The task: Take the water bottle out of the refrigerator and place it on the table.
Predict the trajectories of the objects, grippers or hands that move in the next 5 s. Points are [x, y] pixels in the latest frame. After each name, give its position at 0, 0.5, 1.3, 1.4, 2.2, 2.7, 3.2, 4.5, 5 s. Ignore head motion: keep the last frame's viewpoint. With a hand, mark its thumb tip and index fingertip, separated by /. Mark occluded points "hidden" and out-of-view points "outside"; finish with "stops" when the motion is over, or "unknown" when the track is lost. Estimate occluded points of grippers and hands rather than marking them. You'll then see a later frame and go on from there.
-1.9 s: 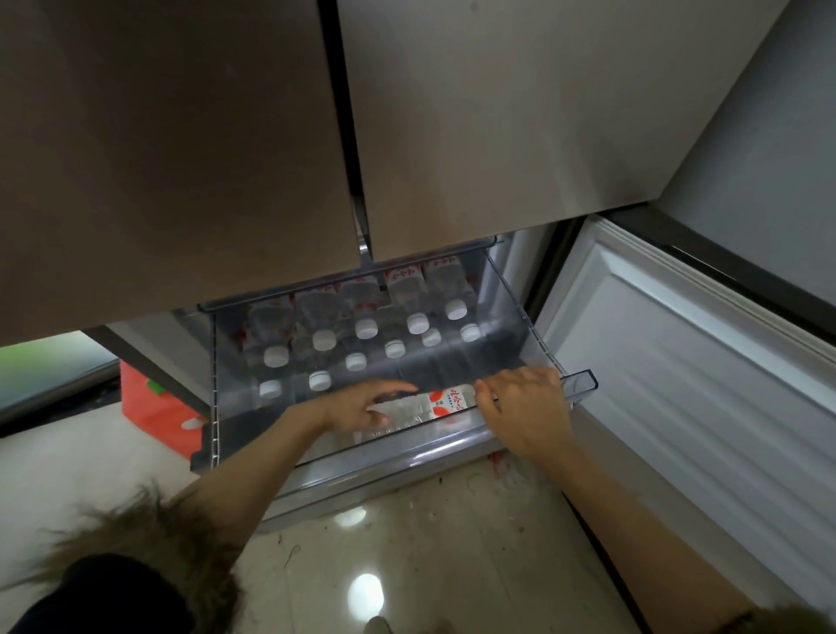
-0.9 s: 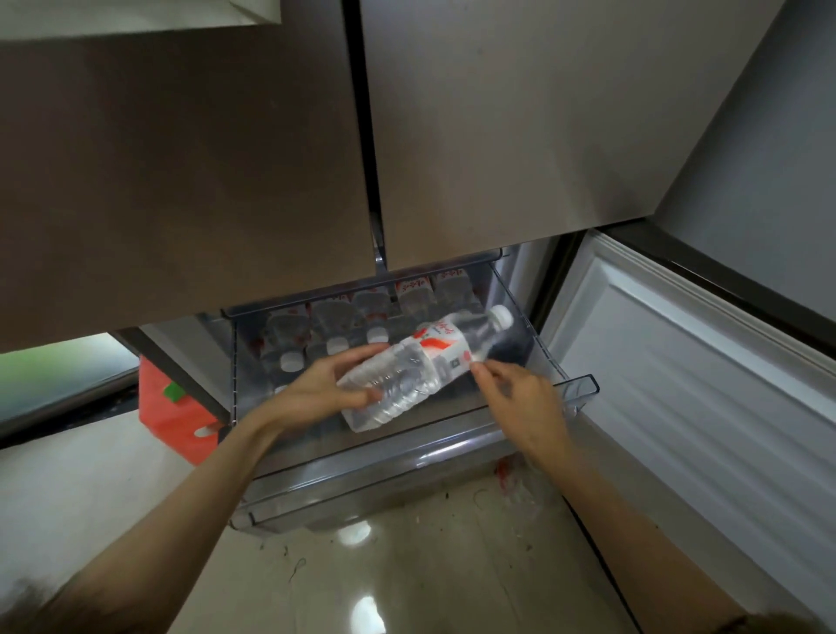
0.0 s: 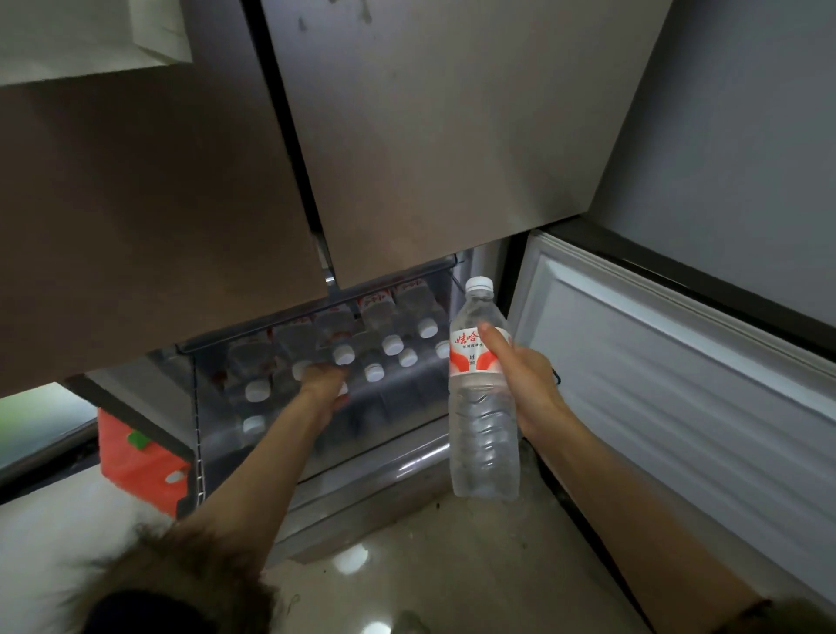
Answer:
clear water bottle with red label: [482, 392] [503, 386] [496, 449] [491, 457] hidden hidden hidden hidden hidden
clear water bottle with red label: [336, 324] [344, 335] [331, 422] [323, 439] hidden hidden hidden hidden hidden
left hand: [345, 367]/[351, 365] [365, 357]/[362, 358] [310, 377]/[281, 388] [305, 395]/[273, 405] unknown
right hand: [480, 323]/[476, 343] [501, 321]/[490, 339] [487, 379]/[476, 384] [481, 389]/[469, 386] unknown

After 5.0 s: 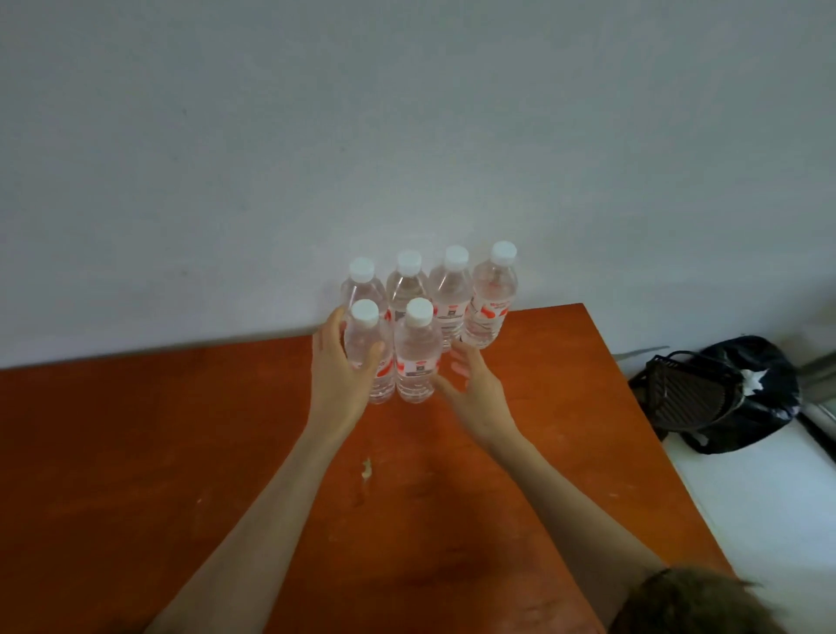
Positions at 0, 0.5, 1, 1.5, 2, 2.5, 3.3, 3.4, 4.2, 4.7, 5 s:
left hand: [383, 337]/[345, 303] [739, 614]/[727, 554] unknown
right hand: [424, 373]/[447, 336] outside unknown

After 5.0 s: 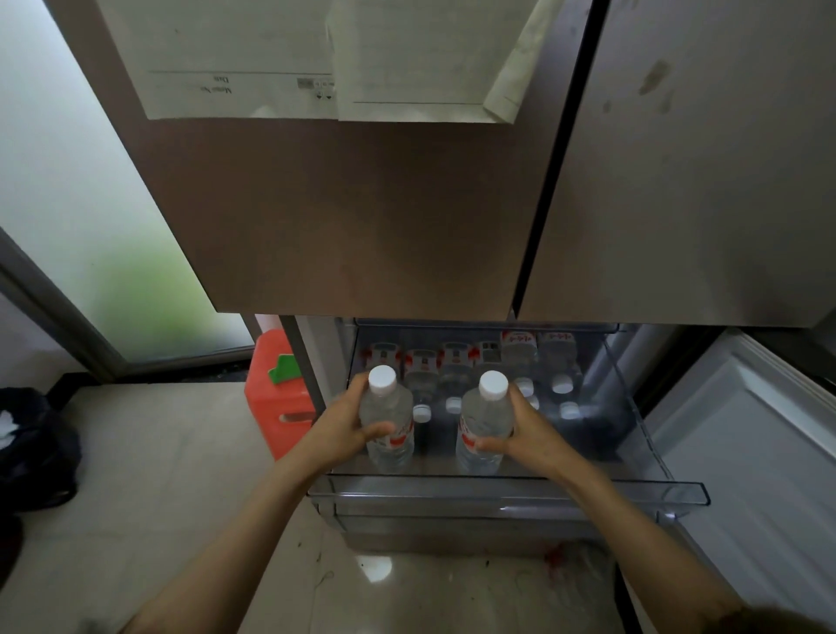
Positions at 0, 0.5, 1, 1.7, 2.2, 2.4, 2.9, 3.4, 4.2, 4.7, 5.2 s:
clear water bottle with red label: [388, 422] [382, 403] outside hidden hidden hidden hidden hidden hidden hidden hidden
clear water bottle with red label: [485, 425] [479, 402] [152, 562] hidden hidden hidden hidden hidden hidden hidden hidden
left hand: [396, 428]/[386, 379] [404, 398]/[376, 346] outside unknown
right hand: [466, 442]/[479, 386] [457, 423]/[479, 354] [133, 519]/[174, 381] unknown

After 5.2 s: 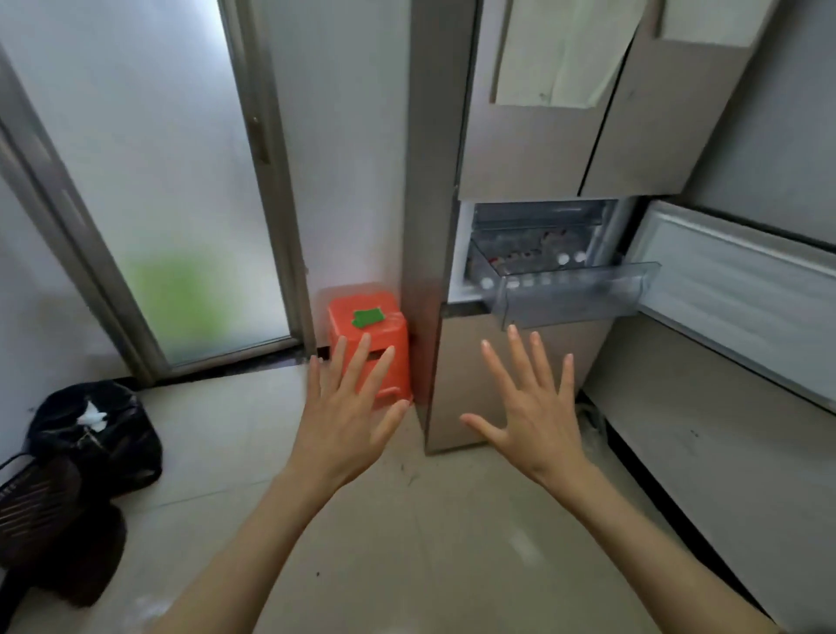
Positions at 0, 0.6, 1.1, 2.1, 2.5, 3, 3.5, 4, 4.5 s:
clear water bottle with red label: hidden [564, 241] [564, 241] [561, 248] [554, 243] [582, 229] [583, 239] [571, 249] [568, 254]
clear water bottle with red label: hidden [583, 237] [583, 237] [585, 247] [586, 245] [608, 226] [604, 250] [595, 256] [592, 258]
left hand: [404, 401]/[389, 343] [555, 278]/[539, 251] [568, 247]/[559, 230] [572, 252]/[565, 261] [559, 253]/[547, 261] [572, 221]/[563, 217] [578, 221]/[569, 214] [570, 229]/[557, 230] [579, 257]/[560, 237]
right hand: [463, 418]/[487, 339] [580, 291]/[596, 249] [590, 244]/[601, 219] [582, 245]/[583, 257] [590, 253]/[594, 260] [623, 222]/[631, 225] [605, 226]/[608, 226] [594, 241]/[593, 236] [593, 258]/[585, 242]

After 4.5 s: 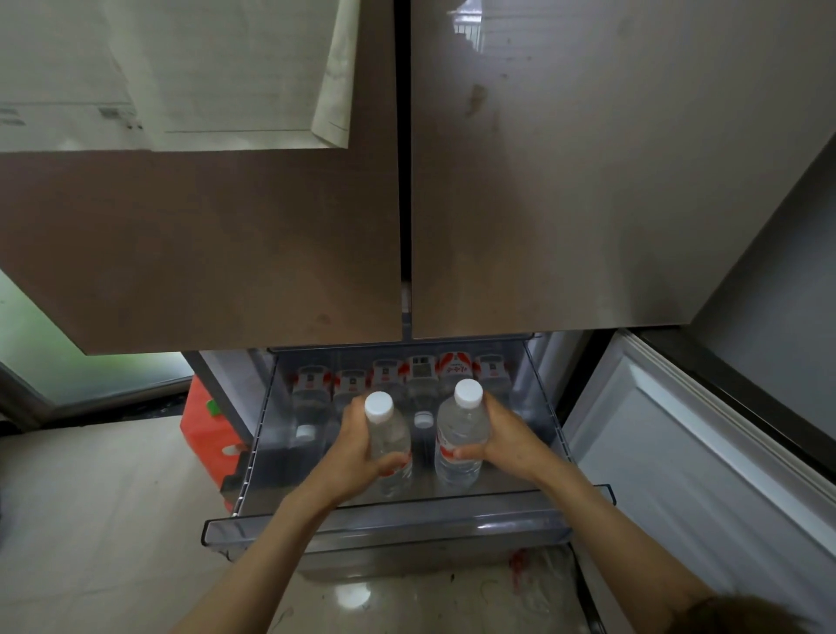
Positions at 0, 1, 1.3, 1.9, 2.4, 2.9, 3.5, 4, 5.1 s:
clear water bottle with red label: [388, 444] outside hidden hidden hidden hidden hidden hidden hidden
clear water bottle with red label: [461, 435] [139, 535] outside hidden hidden hidden hidden hidden hidden
left hand: [410, 455]/[385, 397] outside unknown
right hand: [445, 455]/[454, 397] outside/[88, 417] unknown

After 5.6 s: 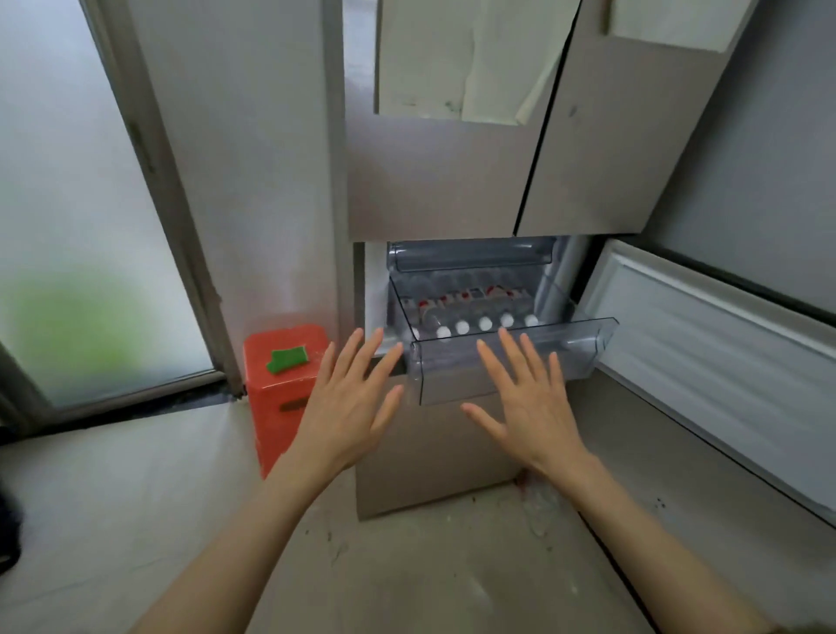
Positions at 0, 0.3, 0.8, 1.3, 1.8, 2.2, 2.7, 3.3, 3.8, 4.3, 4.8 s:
clear water bottle with red label: hidden [410, 311] [410, 311] [410, 311] [414, 317] [415, 314] [435, 300] [446, 312] [444, 314] [444, 295] [347, 321]
clear water bottle with red label: [435, 315] [435, 315] [435, 315] [435, 315] [437, 317] [441, 316] [458, 304] [477, 310] [477, 314] [478, 297] [418, 282]
left hand: [399, 387]/[398, 342] [462, 325]/[458, 291] [445, 317]/[440, 293] [430, 343]/[419, 320] [432, 339]/[426, 331] [440, 333]/[425, 323] [441, 284]/[431, 277] [453, 277]/[436, 274] [454, 290]/[444, 284] [455, 264]/[441, 263] [340, 236]/[329, 251]
right hand: [462, 403]/[481, 336] [501, 338]/[515, 294] [486, 308]/[482, 289] [452, 333]/[437, 318] [442, 324]/[445, 328] [447, 325]/[449, 326] [476, 304]/[481, 307] [472, 275]/[474, 272] [480, 307]/[473, 283] [481, 295]/[480, 268] [419, 262]/[413, 230]

